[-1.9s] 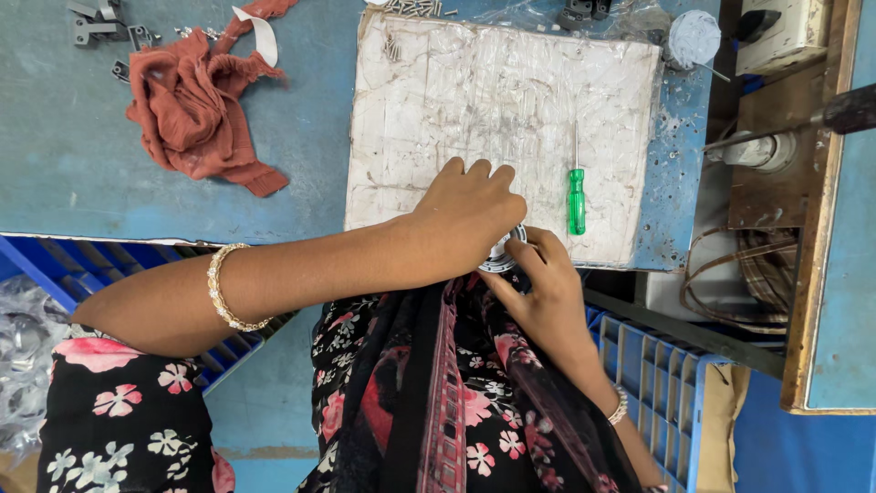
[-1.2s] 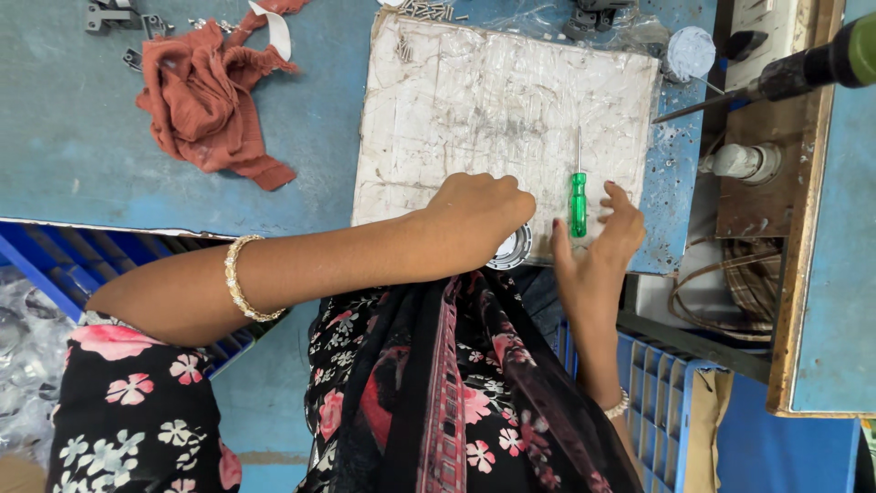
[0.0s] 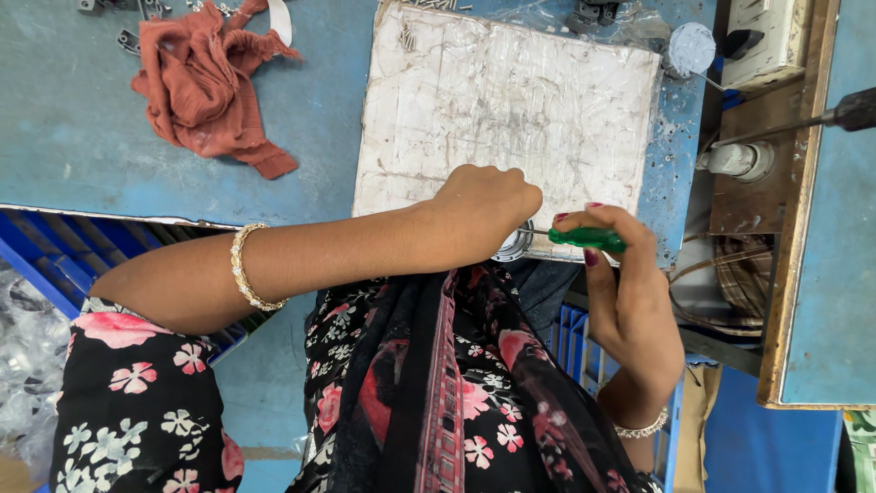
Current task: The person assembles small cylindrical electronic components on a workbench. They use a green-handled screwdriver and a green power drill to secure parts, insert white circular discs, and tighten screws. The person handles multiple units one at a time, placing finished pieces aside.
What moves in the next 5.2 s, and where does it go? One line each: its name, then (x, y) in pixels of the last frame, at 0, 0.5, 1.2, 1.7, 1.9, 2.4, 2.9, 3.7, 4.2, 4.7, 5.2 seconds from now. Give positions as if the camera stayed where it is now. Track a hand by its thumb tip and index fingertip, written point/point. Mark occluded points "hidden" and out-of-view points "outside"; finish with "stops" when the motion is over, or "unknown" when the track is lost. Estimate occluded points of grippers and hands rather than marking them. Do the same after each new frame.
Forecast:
green-handled screwdriver: (572, 237) (558, 236) (562, 239) (577, 191) (571, 180) (577, 173) stops
left hand: (509, 220)/(517, 212) (507, 222)/(517, 211) (506, 221)/(514, 212) (505, 218)/(514, 210) (502, 218)/(513, 209) (507, 226)/(513, 208) (471, 215)/(488, 194) (492, 272)/(498, 165) (479, 264)/(495, 183) (485, 268)/(497, 212) (487, 269)/(506, 223)
right hand: (590, 249)/(597, 207) (580, 251)/(574, 225) (583, 244)/(587, 229) (581, 208)/(593, 210) (573, 220)/(568, 208) (500, 270)/(509, 234) (499, 268)/(504, 231) (503, 270)/(504, 230) (502, 269)/(506, 231) (503, 270)/(503, 230) (522, 268)/(536, 217)

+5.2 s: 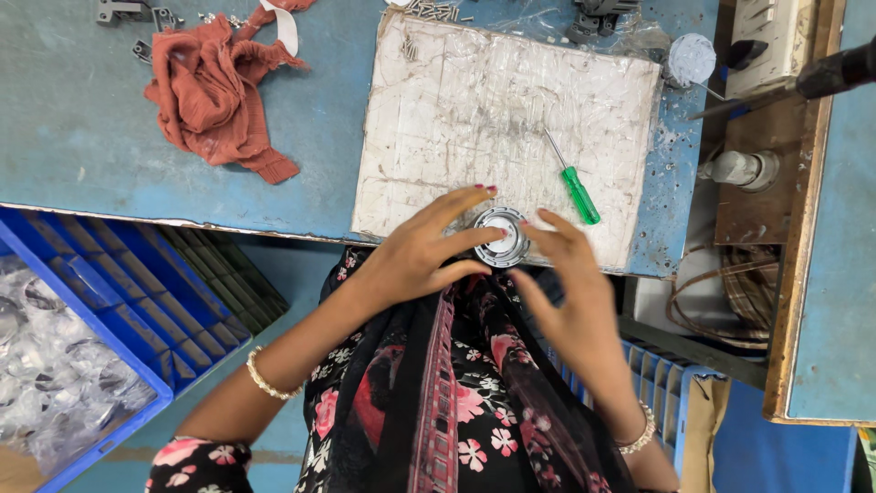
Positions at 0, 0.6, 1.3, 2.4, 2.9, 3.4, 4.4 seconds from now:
green power drill: (840, 73) (840, 73) (840, 73) hidden (712, 221) (710, 206) (731, 199)
right hand: (518, 275)/(530, 225) (608, 252)/(623, 220) (619, 234)/(620, 218) unknown

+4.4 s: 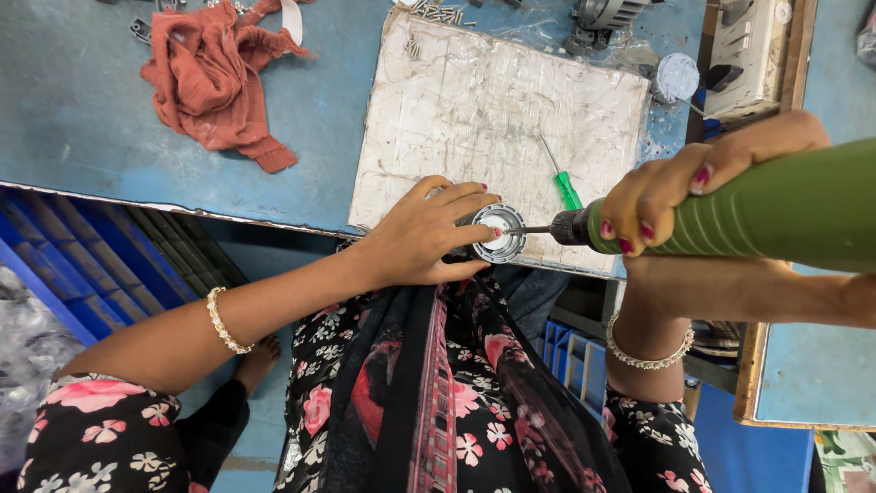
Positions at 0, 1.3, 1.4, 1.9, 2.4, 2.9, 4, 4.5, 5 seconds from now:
green-handled screwdriver: (563, 182) (563, 182) (563, 182) (563, 182) (563, 182) (576, 183) (564, 219) (537, 226) (557, 229)
green power drill: (746, 208) (779, 215) (787, 215) (792, 243) (833, 138) (818, 126) stops
left hand: (481, 268)/(493, 235) (482, 272)/(498, 231) (483, 273)/(498, 220) (493, 279)/(506, 188) (483, 278)/(496, 232) (490, 279)/(496, 244) stops
right hand: outside/(724, 185) outside/(803, 172) outside/(839, 176) outside/(855, 211) outside (586, 209)/(601, 197) (584, 231)/(593, 208) (560, 246)/(560, 223) (569, 236)/(585, 220)

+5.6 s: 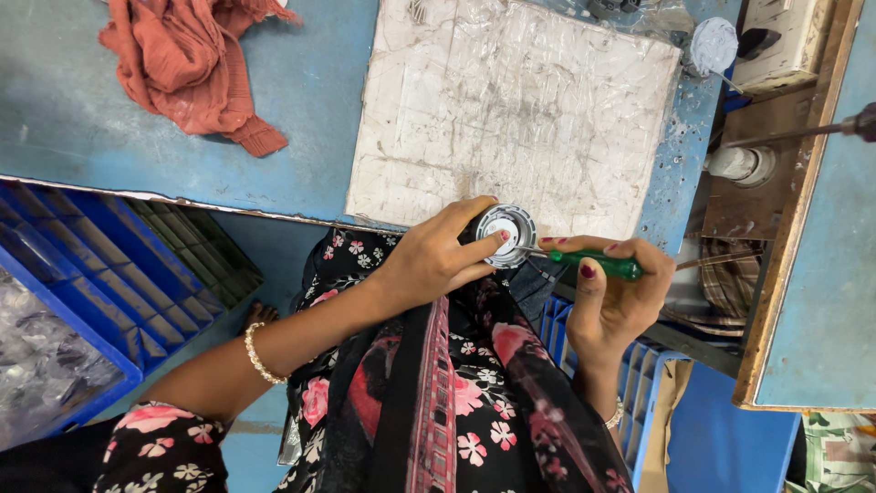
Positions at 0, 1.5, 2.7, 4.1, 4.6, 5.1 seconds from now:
green-handled screwdriver: (579, 257) (634, 260) (663, 236) (660, 245) (666, 245) (670, 245)
left hand: (490, 271)/(503, 235) (491, 268)/(498, 230) (480, 216)/(457, 183) (480, 205)/(479, 177) (480, 202)/(485, 176) (484, 201)/(488, 174)
right hand: (587, 259)/(616, 249) (670, 249)/(683, 242) (691, 238)/(694, 231) (677, 235)/(683, 231) stops

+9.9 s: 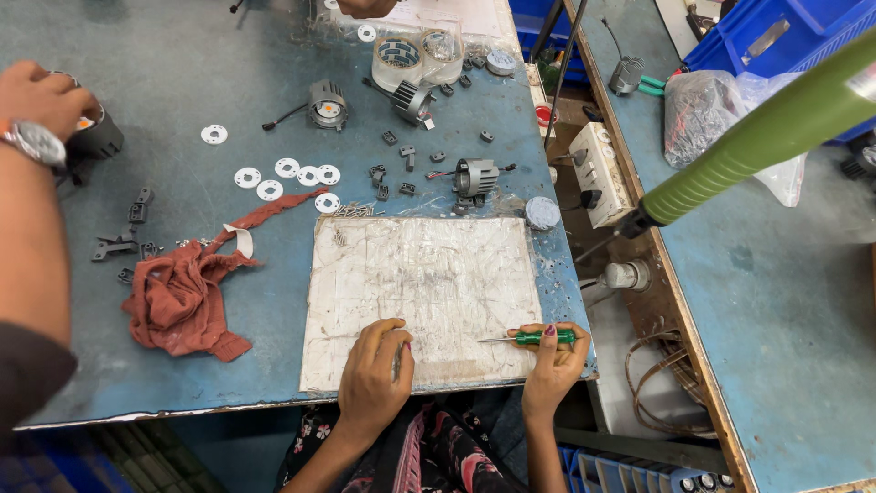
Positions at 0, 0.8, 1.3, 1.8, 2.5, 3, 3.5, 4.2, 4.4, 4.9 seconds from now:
green-handled screwdriver: (528, 338) (528, 339) (527, 339) (527, 340) (525, 342) (524, 342) (524, 341) (536, 340) (535, 330) (525, 318)
left hand: (405, 348)/(406, 339) (406, 349)/(405, 338) (406, 349)/(405, 340) (405, 349)/(405, 340) (404, 350)/(405, 341) (405, 349)/(406, 338) (424, 309)/(409, 321) (427, 297)/(414, 314) stops
right hand: (550, 328)/(554, 324) (549, 330)/(551, 325) (549, 331)/(552, 325) (548, 331)/(551, 325) (546, 331)/(548, 327) (546, 331)/(549, 326) (547, 331)/(549, 328) (558, 332)/(562, 330) (551, 326)/(560, 324) (529, 325)/(538, 330)

